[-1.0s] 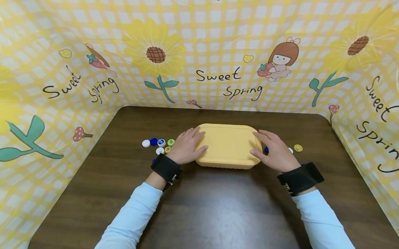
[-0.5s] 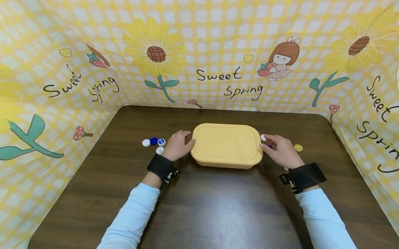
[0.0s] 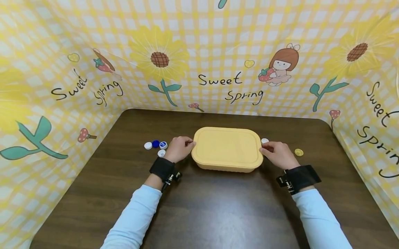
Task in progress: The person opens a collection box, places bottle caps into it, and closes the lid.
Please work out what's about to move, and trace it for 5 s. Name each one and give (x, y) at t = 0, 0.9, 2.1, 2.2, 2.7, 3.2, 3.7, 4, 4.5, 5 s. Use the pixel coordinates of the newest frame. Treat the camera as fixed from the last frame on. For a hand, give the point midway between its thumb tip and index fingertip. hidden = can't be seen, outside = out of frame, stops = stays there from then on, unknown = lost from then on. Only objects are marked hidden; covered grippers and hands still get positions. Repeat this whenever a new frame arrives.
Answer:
yellow plastic box lid: (227, 147) (228, 145) (231, 157) (231, 162) (231, 175) (229, 187) (226, 198) (225, 201) stops
left hand: (189, 142) (189, 141) (184, 157) (184, 161) (183, 171) (182, 180) (181, 192) (181, 195) (181, 196) (184, 185)
right hand: (253, 147) (255, 146) (264, 163) (264, 166) (265, 178) (261, 189) (259, 201) (258, 202) (258, 203) (256, 192)

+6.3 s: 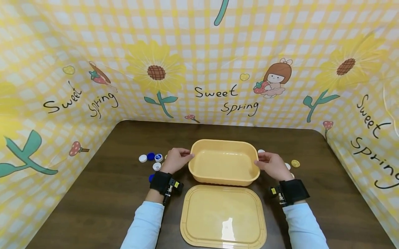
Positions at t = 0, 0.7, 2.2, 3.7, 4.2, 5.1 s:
white bottle cap: (261, 151) (261, 151) hidden (246, 135) (223, 139) (201, 153)
right hand: (248, 158) (248, 159) (252, 153) (238, 135) (217, 143) (198, 154)

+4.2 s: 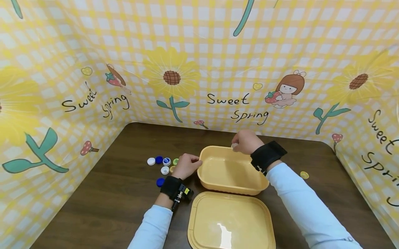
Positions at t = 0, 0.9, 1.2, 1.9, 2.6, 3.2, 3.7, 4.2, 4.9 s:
white bottle cap: (234, 145) (210, 158) hidden hidden hidden (210, 162) stops
right hand: (228, 149) (208, 159) (205, 160) (202, 160) (202, 161) (205, 157) (223, 145) (252, 141) (291, 161)

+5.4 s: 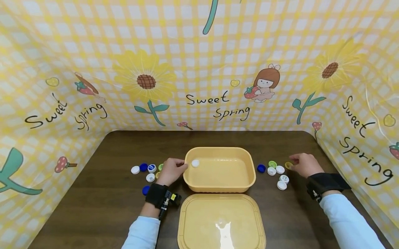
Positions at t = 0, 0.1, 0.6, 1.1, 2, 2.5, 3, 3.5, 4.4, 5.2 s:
yellow bottle cap: (289, 165) (289, 165) (288, 165) (288, 164) (285, 155) (267, 145) (246, 143) (229, 145) (206, 155) (201, 162)
right hand: (282, 162) (282, 163) (280, 165) (279, 165) (277, 155) (258, 146) (237, 144) (220, 146) (199, 159) (199, 164)

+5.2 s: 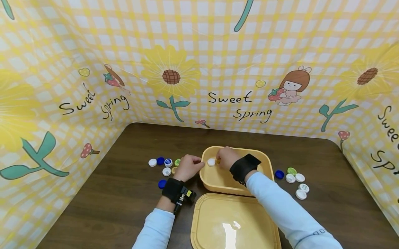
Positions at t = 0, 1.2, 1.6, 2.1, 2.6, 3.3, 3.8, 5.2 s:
right hand: (216, 163) (215, 164) (215, 164) (215, 164) (214, 157) (234, 145) (258, 145) (291, 181)

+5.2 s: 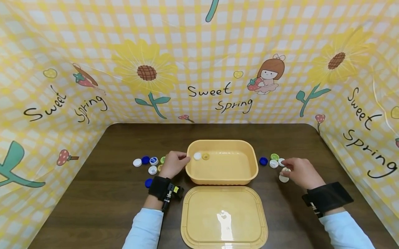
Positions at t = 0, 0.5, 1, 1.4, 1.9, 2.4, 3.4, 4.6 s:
white bottle cap: (284, 178) (284, 178) (284, 177) (284, 176) (284, 177) (283, 176) (268, 152) (229, 145)
right hand: (273, 168) (272, 174) (271, 175) (271, 177) (271, 177) (271, 176) (257, 152) (218, 147)

